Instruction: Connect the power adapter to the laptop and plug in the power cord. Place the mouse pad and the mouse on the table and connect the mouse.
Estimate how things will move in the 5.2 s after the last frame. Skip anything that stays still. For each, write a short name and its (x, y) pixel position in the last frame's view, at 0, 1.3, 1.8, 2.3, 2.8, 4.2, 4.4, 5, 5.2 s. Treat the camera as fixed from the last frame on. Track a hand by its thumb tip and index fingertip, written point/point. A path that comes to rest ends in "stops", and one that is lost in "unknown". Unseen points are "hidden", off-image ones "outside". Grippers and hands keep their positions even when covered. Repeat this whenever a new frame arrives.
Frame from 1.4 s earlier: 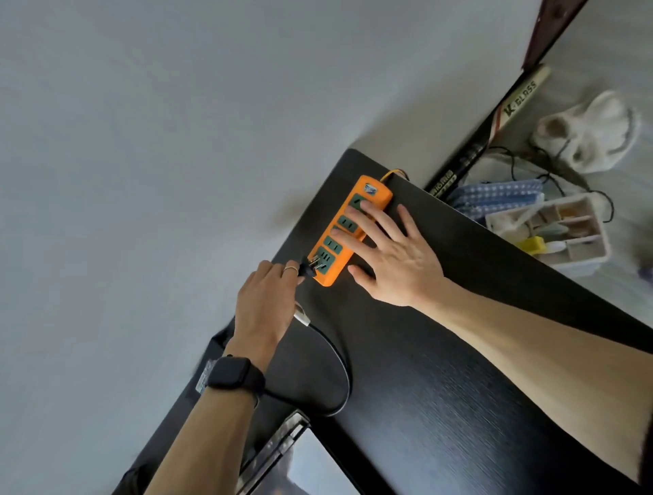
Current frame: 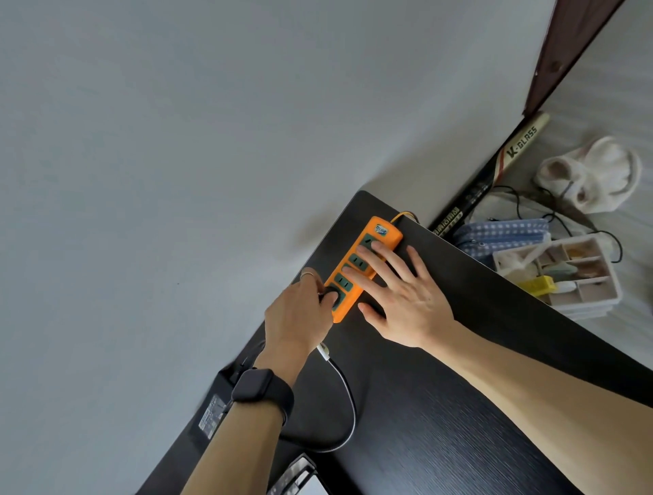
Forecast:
black power plug with cord: (328, 297) hidden hidden (315, 305) stops
left hand: (332, 285)/(321, 288) (332, 290)/(313, 264) (317, 287)/(294, 266) outside outside outside outside outside outside
right hand: (364, 302)/(352, 264) (372, 288)/(372, 243) (373, 289)/(367, 245) outside/(413, 460) outside outside outside outside outside

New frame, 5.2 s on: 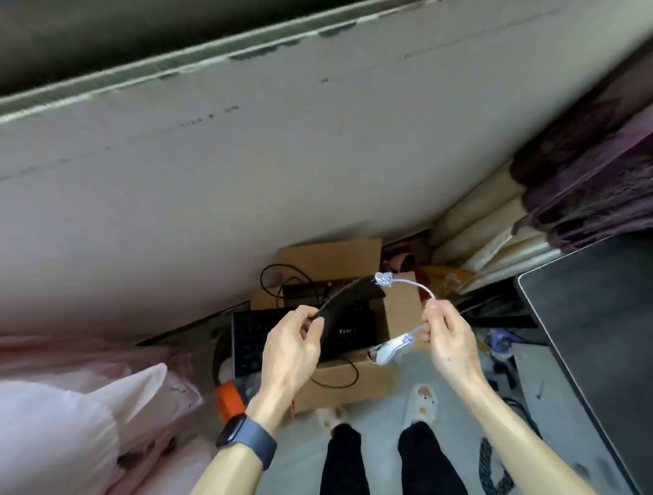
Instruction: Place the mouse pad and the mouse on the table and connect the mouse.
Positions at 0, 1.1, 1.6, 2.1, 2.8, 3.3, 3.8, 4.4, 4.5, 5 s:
black mouse pad with green pattern: (345, 298) outside outside outside outside outside stops
white wired mouse: (393, 349) hidden hidden hidden outside outside outside outside outside outside

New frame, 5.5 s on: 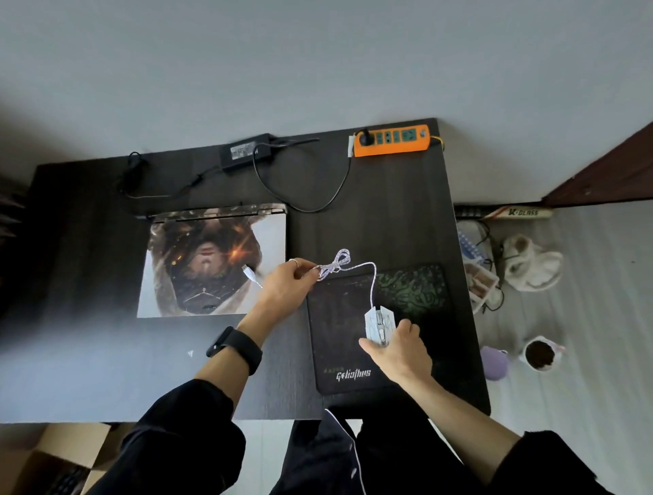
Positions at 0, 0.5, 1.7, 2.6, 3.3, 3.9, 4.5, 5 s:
black mouse pad with green pattern: (382, 329) (381, 328) (381, 339) (387, 342) stops
white wired mouse: (382, 330) (380, 340) (373, 365) (362, 370) (367, 354) (374, 350) (383, 353) (391, 330)
left hand: (315, 267)/(317, 270) (326, 281)/(327, 283) (320, 281)/(321, 284) (249, 295)/(245, 308) (272, 262)/(259, 260) (327, 257)/(323, 251) (299, 274)/(286, 257) (293, 258)/(272, 233)
right hand: (362, 337)/(398, 332) (401, 373)/(408, 388) (396, 395)/(391, 407) (361, 282)/(355, 289) (388, 258)/(380, 266) (325, 263)/(321, 266) (322, 266)/(323, 269) (315, 255)/(315, 259)

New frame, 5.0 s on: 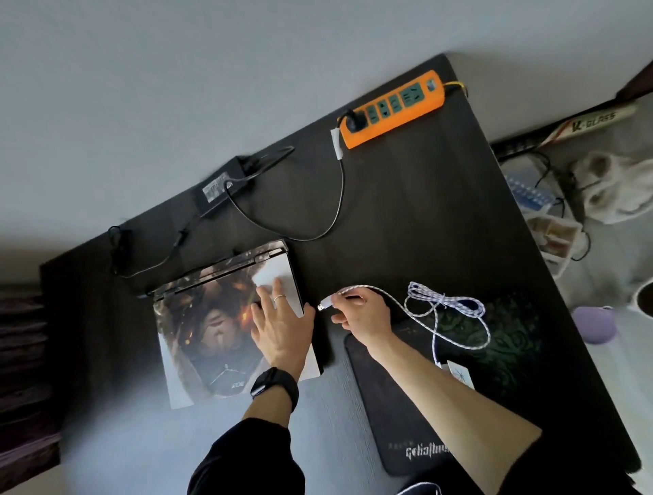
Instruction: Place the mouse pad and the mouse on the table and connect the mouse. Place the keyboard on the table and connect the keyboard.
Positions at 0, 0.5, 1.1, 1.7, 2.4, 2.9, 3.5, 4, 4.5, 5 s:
white wired mouse: (461, 382) (459, 375) (457, 377) (456, 379) (452, 415) (459, 372) (457, 387) stops
left hand: (309, 305)/(276, 282) (308, 308)/(275, 278) (306, 319)/(272, 282) (309, 329)/(272, 282) (309, 329)/(272, 282) (308, 331)/(272, 282) (311, 362)/(297, 318) outside outside outside
right hand: (334, 296)/(335, 300) (325, 298)/(325, 301) (324, 300)/(323, 308) (324, 303)/(324, 315) (322, 303)/(325, 314) (319, 306)/(320, 318) (343, 349)/(343, 347) outside outside outside

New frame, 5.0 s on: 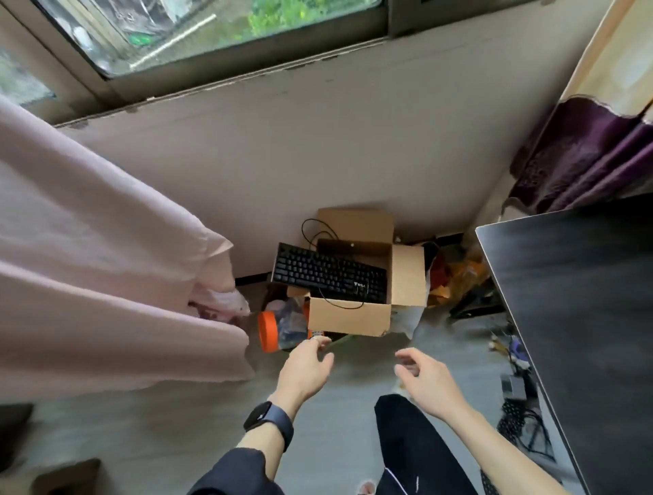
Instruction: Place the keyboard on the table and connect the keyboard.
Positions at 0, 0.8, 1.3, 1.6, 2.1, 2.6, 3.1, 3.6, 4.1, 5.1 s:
black wired keyboard: (330, 275) (320, 289) (324, 300) (317, 291) (303, 233) (391, 204) (551, 360) outside outside outside
left hand: (331, 355)/(330, 342) (300, 250)/(290, 236) (296, 256)/(290, 251) (304, 247)/(294, 243) (309, 182)/(294, 176) (387, 117)/(373, 119) (632, 297)/(598, 288) outside outside/(651, 412) (652, 440)/(642, 417)
right hand: (398, 370)/(394, 361) (344, 285)/(348, 292) (320, 260)/(325, 275) (344, 262)/(341, 263) (394, 219)/(391, 221) (553, 253)/(551, 245) outside outside outside outside

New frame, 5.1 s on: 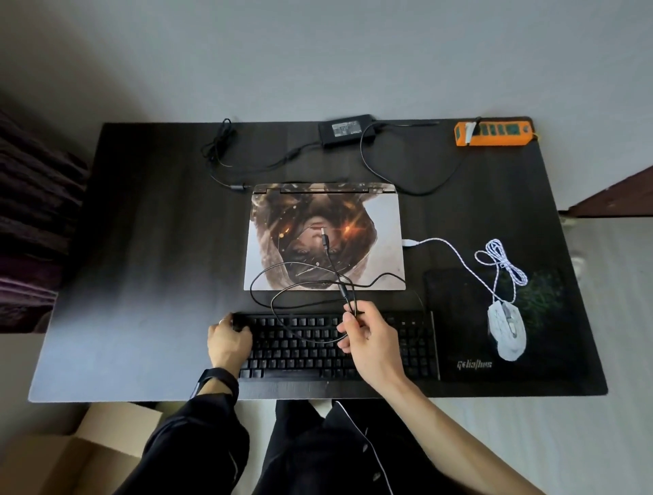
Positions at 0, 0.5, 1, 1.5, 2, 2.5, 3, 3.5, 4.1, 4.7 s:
left hand: (245, 330)/(237, 320) (244, 327)/(228, 315) (238, 318)/(235, 316) (193, 259)/(190, 259) outside (141, 236)/(153, 230) (150, 248)/(164, 240) (205, 268)/(214, 258) (223, 260)/(224, 255) (232, 243)/(236, 238)
right hand: (347, 314)/(344, 312) (340, 314)/(336, 312) (325, 318)/(323, 316) (220, 303)/(220, 304) (183, 287)/(180, 268) (161, 249)/(169, 233) (155, 250)/(161, 245) (217, 273)/(215, 266) (255, 255)/(259, 239) (256, 251)/(265, 237)

